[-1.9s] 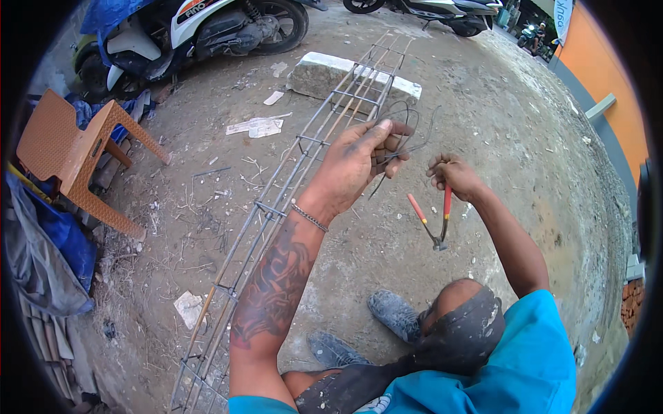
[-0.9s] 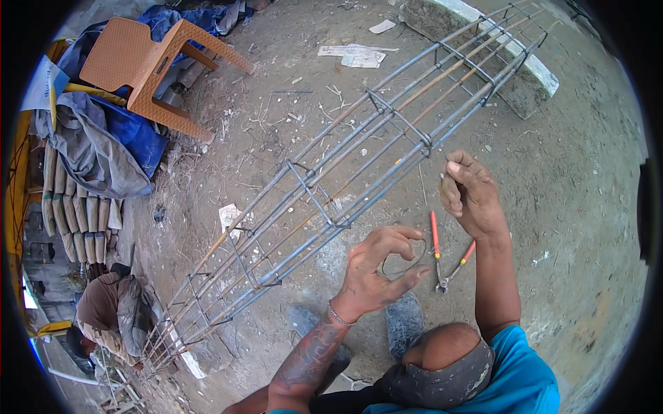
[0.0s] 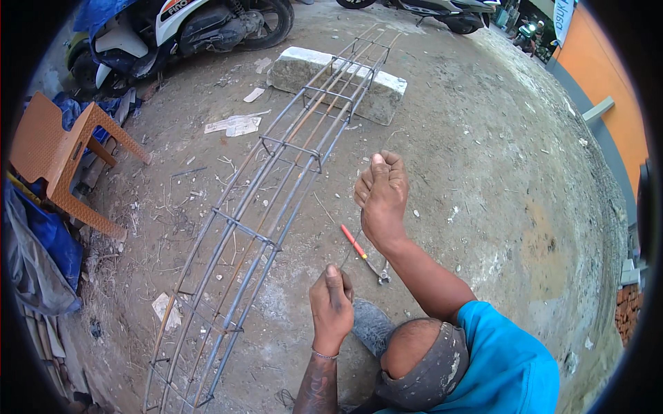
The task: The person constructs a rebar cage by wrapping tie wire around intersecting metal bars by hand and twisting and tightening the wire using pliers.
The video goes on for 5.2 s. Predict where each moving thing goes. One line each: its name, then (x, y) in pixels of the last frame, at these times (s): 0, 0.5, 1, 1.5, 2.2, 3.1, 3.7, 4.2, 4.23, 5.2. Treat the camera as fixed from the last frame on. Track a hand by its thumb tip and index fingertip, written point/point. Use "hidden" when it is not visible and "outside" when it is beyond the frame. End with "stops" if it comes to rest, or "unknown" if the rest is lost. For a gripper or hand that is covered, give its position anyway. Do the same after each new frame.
strand of tie wire: (352, 246) (347, 253) (335, 268) (276, 292) (259, 307) (302, 315) stops
left hand: (332, 266)/(351, 282) (338, 287)/(350, 304) (330, 300)/(317, 296) (214, 311)/(234, 336) (222, 315)/(228, 348) (223, 302)/(232, 326) (225, 310)/(234, 340) (215, 320)/(225, 350) (215, 321)/(225, 351) (210, 313)/(232, 346)
right hand: (372, 156)/(370, 158) (323, 181)/(322, 187) (304, 240)/(296, 234) (255, 315)/(260, 308) (231, 328)/(238, 312) (272, 281)/(281, 294) (376, 270)/(380, 247) (391, 250)/(374, 245) (392, 253)/(372, 253) (380, 233)/(373, 231)

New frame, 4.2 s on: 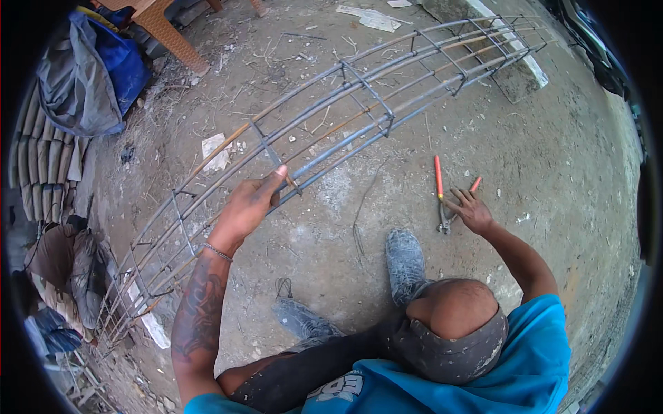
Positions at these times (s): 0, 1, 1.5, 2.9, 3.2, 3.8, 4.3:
red-handled pliers: (445, 201) (453, 201) (461, 222) (415, 201) (436, 209) (319, 159) (262, 167)
left hand: (284, 168)/(272, 205) (285, 156)/(281, 204) (280, 150)/(288, 196) (286, 149)/(269, 174) (264, 122)/(255, 126) (250, 118)/(255, 132) (261, 112)/(260, 131)
right hand: (463, 212)/(448, 199) (462, 188)/(456, 182) (488, 220)/(481, 206) (427, 210)/(434, 193) (446, 223)/(454, 208) (373, 174)/(358, 161) (322, 165)/(308, 164)

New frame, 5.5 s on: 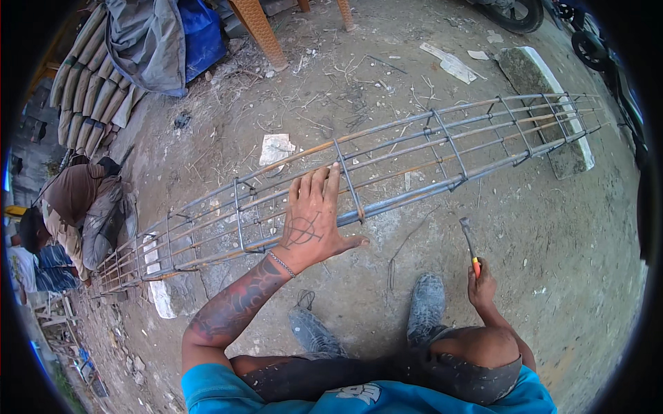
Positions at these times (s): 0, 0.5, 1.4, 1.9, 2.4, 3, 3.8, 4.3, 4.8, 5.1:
strand of tie wire: (404, 243) (404, 243) (402, 249) (419, 241) (444, 99) (439, 117) (334, 60) (100, 41) (629, 295) (538, 381)
left hand: (364, 239)/(337, 164) (352, 223)/(332, 170) (346, 216)/(335, 168) (345, 218)/(333, 168) (349, 231)/(337, 183) (362, 227)/(349, 182) (347, 208)/(333, 168) (358, 214)/(348, 177) (360, 212)/(348, 172) (360, 213)/(347, 171)
right hand: (472, 270)/(481, 258) (471, 265)/(484, 252) (419, 232)/(424, 233) (437, 222)/(435, 229) (463, 166)/(473, 173) (461, 164)/(465, 162) unknown

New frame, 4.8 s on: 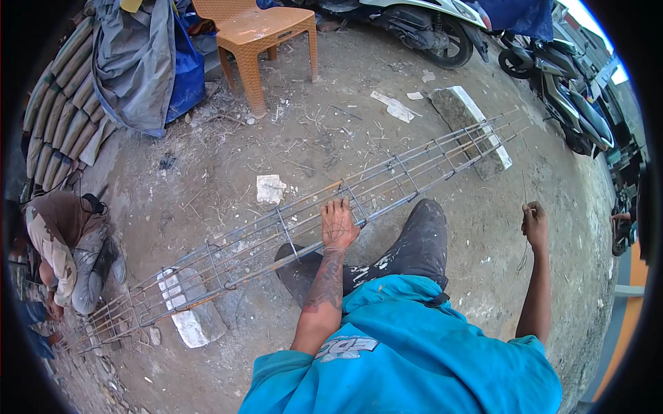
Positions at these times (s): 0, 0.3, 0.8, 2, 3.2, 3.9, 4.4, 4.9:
strand of tie wire: (526, 223) (485, 265) (502, 306) (364, 226) (359, 220) stops
left hand: (355, 222)/(346, 198) (356, 223)/(345, 197) (358, 224)/(343, 200) (354, 215)/(345, 197) (362, 221)/(358, 214) (354, 222)/(344, 217) (355, 222)/(353, 220) (358, 227)/(352, 222)
right hand: (523, 203)/(524, 208) (485, 219)/(484, 217) (513, 280)/(511, 280) (366, 224)/(363, 222) (358, 218)/(356, 222) (358, 209)/(361, 217) (360, 223)/(355, 222) (357, 211)/(357, 218)

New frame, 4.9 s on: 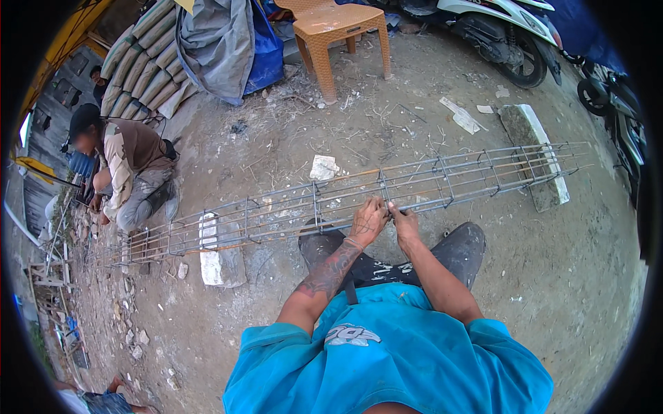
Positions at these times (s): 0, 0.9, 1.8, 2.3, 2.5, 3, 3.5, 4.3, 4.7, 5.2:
left hand: (388, 219)/(384, 212) (395, 210)/(390, 215) stops
right hand: (392, 204)/(392, 212) (394, 204)/(393, 210) (398, 209)/(397, 217) (397, 207)/(396, 221) (396, 208)/(395, 219) (398, 218)/(396, 218) (396, 209)/(394, 218) (400, 218)/(399, 214) stops

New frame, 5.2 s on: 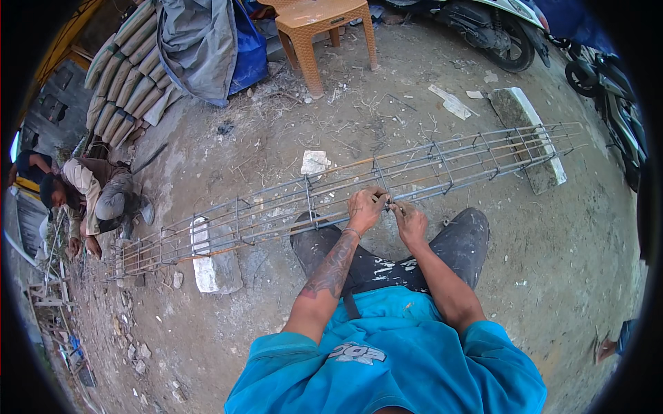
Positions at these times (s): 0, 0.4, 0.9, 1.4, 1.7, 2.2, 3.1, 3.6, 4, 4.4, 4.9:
strand of tie wire: (388, 204) (392, 205) (395, 207) (388, 204) (395, 207) (379, 182) (375, 188) (384, 206) stops
left hand: (387, 197)/(383, 195) (394, 204)/(384, 196) (393, 205)/(387, 197) (386, 205)/(382, 198) (390, 210)/(389, 202) (389, 201)/(383, 200) (386, 201)/(384, 200) (382, 213)/(383, 203) (375, 208)/(379, 201) (367, 215)/(368, 207) (372, 215)/(372, 208)
right hand: (393, 206)/(397, 203) (395, 210)/(399, 204) (400, 215)/(397, 205) (393, 208)/(392, 206) (403, 215)/(402, 215) (390, 190)/(386, 180) (394, 199)/(389, 203) (390, 202)/(393, 211) (445, 195)/(448, 201) (471, 244)/(473, 242) (451, 235)/(451, 232)

